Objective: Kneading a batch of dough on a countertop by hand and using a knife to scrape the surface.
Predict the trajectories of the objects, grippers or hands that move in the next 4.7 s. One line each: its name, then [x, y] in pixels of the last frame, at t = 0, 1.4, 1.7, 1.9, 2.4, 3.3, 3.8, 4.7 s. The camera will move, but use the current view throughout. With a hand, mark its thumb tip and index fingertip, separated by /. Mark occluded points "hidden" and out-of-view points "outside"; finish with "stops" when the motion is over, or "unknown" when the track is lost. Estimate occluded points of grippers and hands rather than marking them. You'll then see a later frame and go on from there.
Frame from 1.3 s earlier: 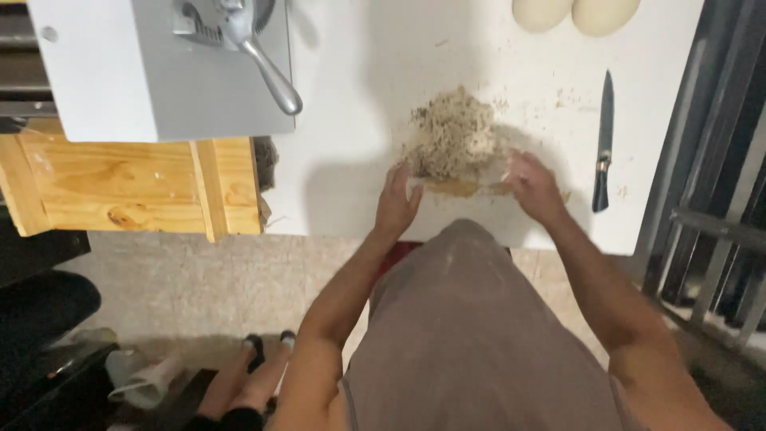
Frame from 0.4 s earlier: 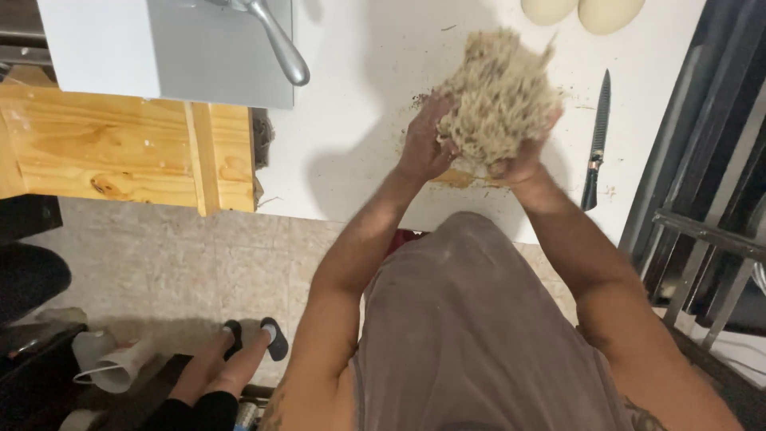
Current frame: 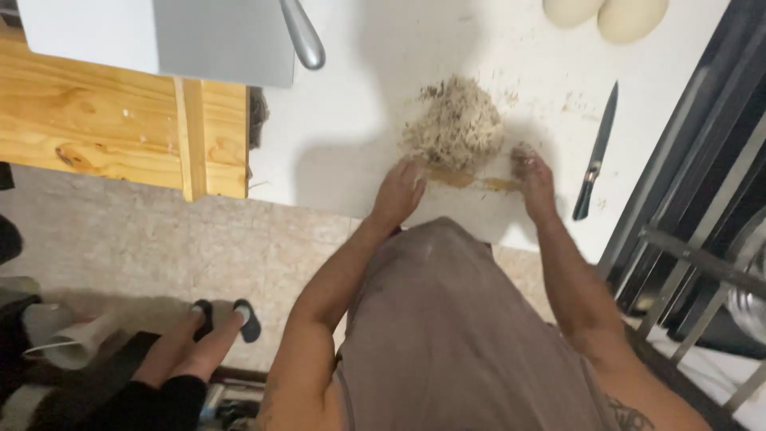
crumbly speckled dough: [457, 123] [433, 124] [442, 124] [432, 132] [442, 114] [443, 130] [445, 118] [435, 118]
left hand: [426, 175]/[423, 156] [443, 185]/[459, 169] [442, 192]/[450, 177] [441, 187]/[449, 174] [437, 184]/[445, 172] [438, 182]/[448, 164] [435, 177]/[441, 169] [425, 158]/[424, 141]
right hand: [532, 151]/[529, 139] [444, 90]/[448, 88] [430, 58]/[445, 61] [406, 121]/[432, 109] [431, 113]/[445, 87] [429, 111]/[444, 120] [438, 117]/[452, 99] [467, 68]/[463, 78]

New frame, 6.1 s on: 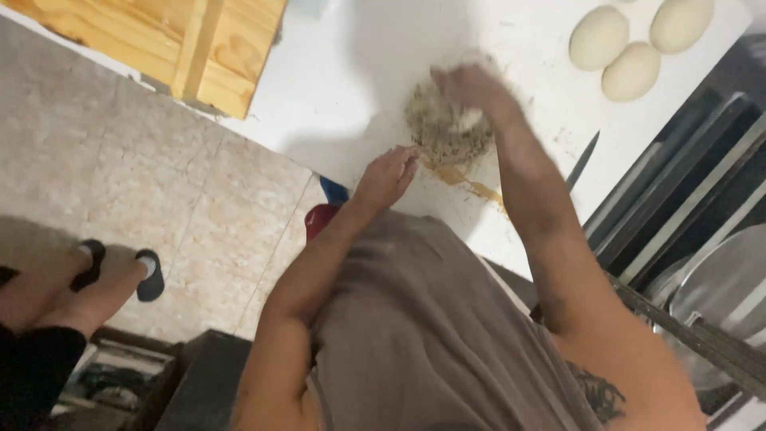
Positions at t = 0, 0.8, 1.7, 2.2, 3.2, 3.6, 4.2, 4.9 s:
crumbly speckled dough: [451, 117] hidden [457, 125] [457, 110] [472, 113] [479, 129] [477, 115] [458, 118]
left hand: [417, 168]/[419, 158] [402, 154]/[407, 144] [382, 161]/[387, 149] [388, 153]/[393, 142] [439, 72]/[430, 67] [459, 161]/[454, 131] [437, 89]/[417, 86] [406, 97]/[397, 82]

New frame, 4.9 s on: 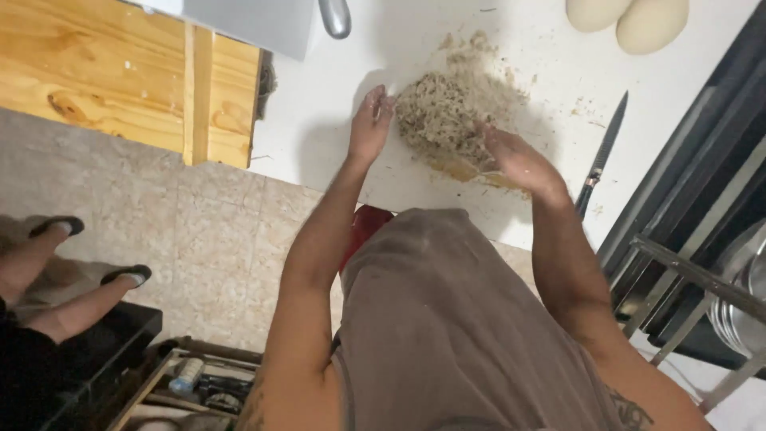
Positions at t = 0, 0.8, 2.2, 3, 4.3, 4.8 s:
crumbly speckled dough: [445, 117] [468, 109] [496, 97] [461, 102] [452, 75] [449, 106]
left hand: [393, 106]/[385, 92] [452, 91]/[434, 92] [460, 124]/[441, 115] [450, 165]/[443, 138] [441, 162]/[450, 150] [440, 174]/[446, 152]
right hand: [491, 126]/[482, 124] [533, 88]/[501, 94] [553, 69]/[530, 60] [452, 110]/[470, 113] [454, 27]/[479, 6] [461, 80]/[473, 74]

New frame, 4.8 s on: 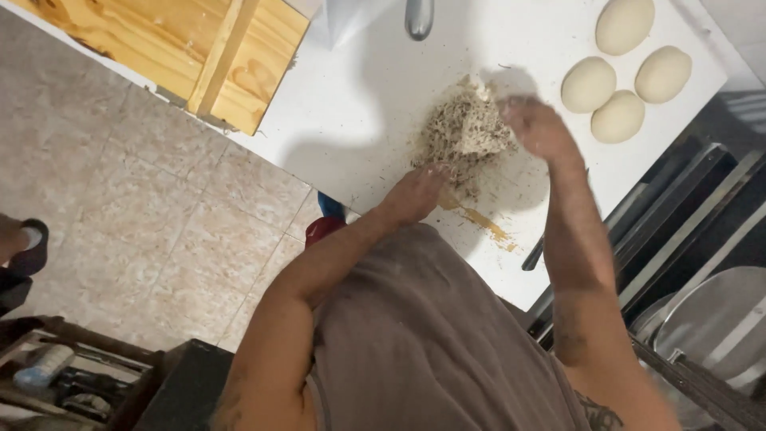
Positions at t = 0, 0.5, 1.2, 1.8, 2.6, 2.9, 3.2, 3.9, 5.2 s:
crumbly speckled dough: [464, 134] [464, 150] [466, 132] [470, 138] [470, 131] [467, 138] [475, 135] [465, 139] [470, 155]
left hand: [440, 194]/[449, 175] [409, 200]/[413, 175] [402, 193]/[404, 168] [393, 194]/[391, 174] [362, 182]/[360, 165] [398, 187]/[399, 170] [393, 178]/[391, 160] [408, 166]/[406, 151] [443, 190]/[442, 166]
right hand: [491, 114]/[494, 112] [455, 179]/[457, 173] [479, 102]/[488, 92] [500, 80]/[499, 85] [482, 95]/[501, 87] [480, 121]/[481, 142] [573, 154]/[534, 151] [471, 159]/[470, 168] [514, 199]/[470, 168]

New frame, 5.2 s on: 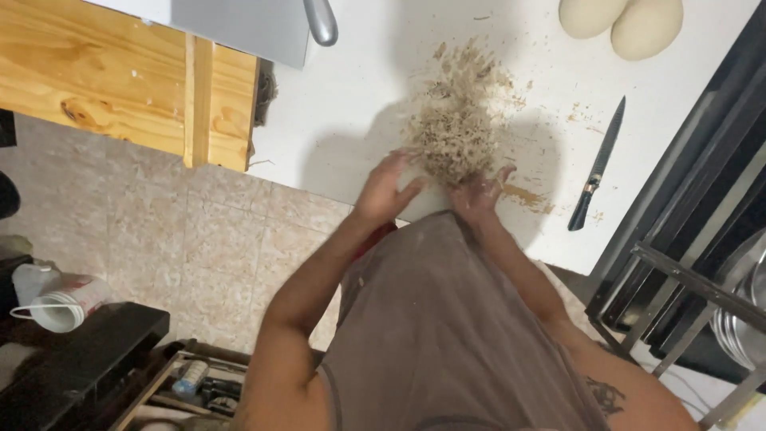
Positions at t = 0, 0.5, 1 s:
crumbly speckled dough: [455, 134] [444, 84] [450, 71]
left hand: [424, 181]/[421, 156] [363, 188]/[363, 170] [360, 197]/[357, 180]
right hand: [516, 168]/[463, 146] [483, 89]/[504, 65] [417, 38]/[438, 30]

